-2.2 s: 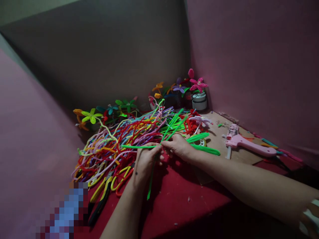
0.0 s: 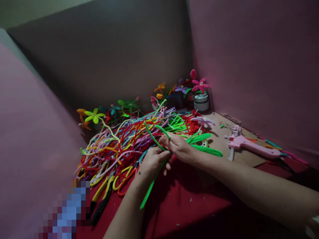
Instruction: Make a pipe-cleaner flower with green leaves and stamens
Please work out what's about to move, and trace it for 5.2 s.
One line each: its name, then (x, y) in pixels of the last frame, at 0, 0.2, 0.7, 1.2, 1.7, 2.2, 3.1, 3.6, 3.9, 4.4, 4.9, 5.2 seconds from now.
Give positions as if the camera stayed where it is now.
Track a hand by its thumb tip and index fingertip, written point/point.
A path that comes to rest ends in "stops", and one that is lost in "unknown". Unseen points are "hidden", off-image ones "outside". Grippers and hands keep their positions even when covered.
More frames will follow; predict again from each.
green pipe cleaners forming a leaf: (166, 154) (169, 154) (170, 149) (174, 152) (176, 128) (172, 137) (183, 139) (153, 137) (154, 134) (163, 135) (174, 127) (161, 139)
left hand: (175, 152)/(172, 160) (177, 149)/(173, 157) (177, 149)/(176, 154) (178, 155)/(175, 142) (178, 147)/(177, 137) (179, 139)/(178, 139) (184, 149)/(185, 155) (153, 144)/(154, 147) (157, 140)/(158, 144) (166, 145)/(167, 152) (146, 136)/(143, 132) (150, 137)/(153, 134)
right hand: (162, 138)/(163, 146) (163, 136)/(163, 144) (163, 135)/(161, 145) (170, 131)/(165, 141) (171, 128)/(170, 144) (175, 106)/(178, 113) (193, 103)/(192, 111) (217, 92)/(213, 98) (162, 132)/(159, 141) (162, 135)/(162, 140) (171, 123)/(172, 126) (159, 141)/(161, 147)

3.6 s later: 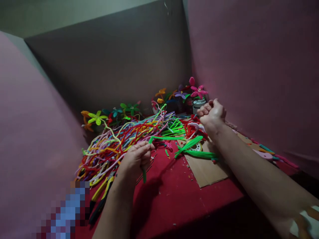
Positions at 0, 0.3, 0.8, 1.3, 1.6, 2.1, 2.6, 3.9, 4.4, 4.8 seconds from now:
green pipe cleaners forming a leaf: (154, 139) (154, 136) (163, 137) (173, 130) (161, 141) (157, 144) (159, 144) (160, 152) (157, 151) (156, 150)
left hand: (153, 146)/(154, 149) (156, 142)/(157, 145) (165, 146)/(166, 153) (146, 138)/(144, 134) (150, 139)/(153, 136) (155, 142)/(156, 146) (156, 143)/(157, 149) (158, 151)/(160, 155) (160, 152)/(155, 158) (152, 148)/(152, 148)
right hand: (213, 98)/(210, 104) (161, 135)/(159, 142) (161, 137)/(162, 142) (171, 126)/(171, 129) (159, 143)/(161, 148) (159, 147)/(159, 149) (162, 147)/(161, 148) (161, 152)/(162, 154) (161, 158)/(161, 159) (161, 150)/(160, 156)

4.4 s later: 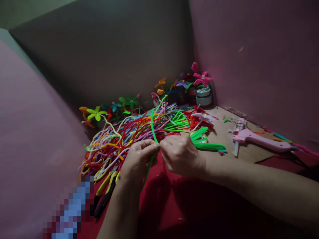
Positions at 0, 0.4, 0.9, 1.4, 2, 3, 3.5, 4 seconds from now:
green pipe cleaners forming a leaf: (158, 144) (156, 143) (153, 146) (152, 144) (157, 140) (156, 141) (167, 159) (172, 163)
left hand: (161, 145)/(156, 152) (152, 141)/(153, 141) (152, 148)/(155, 147) (152, 147)/(152, 149) (156, 143)/(159, 143) (158, 145)/(157, 152) (159, 152)/(156, 160) (155, 146)/(154, 151)
right hand: (163, 152)/(163, 152) (162, 143)/(161, 150) (161, 146)/(160, 153) (159, 149)/(156, 154) (162, 145)/(160, 150) (164, 147)/(162, 156) (156, 145)/(150, 144) (158, 148)/(158, 155)

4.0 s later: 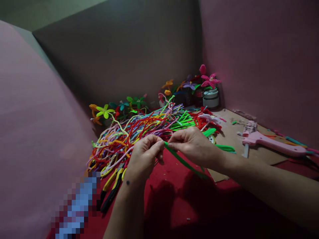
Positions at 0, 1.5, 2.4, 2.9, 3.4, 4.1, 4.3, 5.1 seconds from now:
green pipe cleaners forming a leaf: (182, 160) (177, 156) (174, 156) (166, 148) (162, 143) (163, 151) (172, 157) (175, 154)
left hand: (165, 143)/(164, 147) (158, 139)/(156, 142) (161, 137)/(159, 143) (158, 134)/(151, 143) (163, 138)/(156, 145) (149, 132)/(148, 137) (160, 135)/(157, 142) (162, 135)/(159, 145)
right hand: (168, 145)/(168, 152) (165, 153)/(163, 159) (167, 155)/(165, 161) (166, 153)/(166, 160) (166, 151)/(166, 157) (166, 159)/(165, 164) (166, 148)/(163, 155) (167, 151)/(166, 155)

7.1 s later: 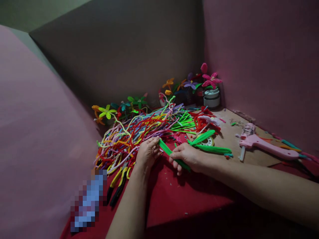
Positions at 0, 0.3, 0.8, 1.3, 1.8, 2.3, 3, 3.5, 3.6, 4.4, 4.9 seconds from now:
green pipe cleaners forming a leaf: (173, 155) (173, 153) (169, 152) (170, 149) (166, 147) (171, 150) (185, 160) (186, 160) (186, 160) (171, 142) (171, 141)
left hand: (160, 137)/(161, 141) (167, 142)/(170, 146) (166, 141)/(161, 148) (171, 146)/(169, 152) (169, 144)/(164, 150) (163, 144)/(165, 141) (179, 163)/(180, 161) (178, 162)/(180, 165) (178, 161)/(180, 165) (171, 148)/(170, 151) (170, 148)/(169, 151)
right hand: (170, 156)/(171, 161) (170, 155)/(171, 159) (171, 158)/(170, 162) (171, 155)/(171, 159) (172, 155)/(170, 159) (175, 155)/(174, 159) (180, 163)/(181, 167) (180, 165)/(182, 169) (179, 165)/(182, 168) (178, 139)/(172, 135) (174, 139)/(175, 142)

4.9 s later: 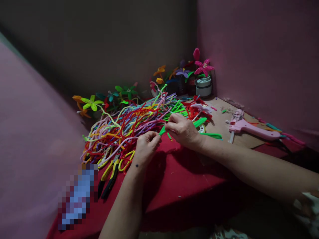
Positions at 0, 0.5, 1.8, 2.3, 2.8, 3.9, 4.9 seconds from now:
green pipe cleaners forming a leaf: (163, 130) (165, 137) (167, 142) (167, 140) (150, 147) (150, 126) (159, 141)
left hand: (162, 136)/(162, 140) (165, 141)/(167, 145) (165, 143)/(166, 148) (163, 140)/(165, 143) (163, 143)/(164, 147) (160, 131)/(161, 140) (148, 129)/(149, 130)
right hand: (166, 128)/(167, 131) (165, 135)/(166, 136) (168, 142)/(169, 143) (169, 142)/(170, 141) (164, 145)/(169, 149) (164, 135)/(166, 137) (165, 152)/(169, 153)

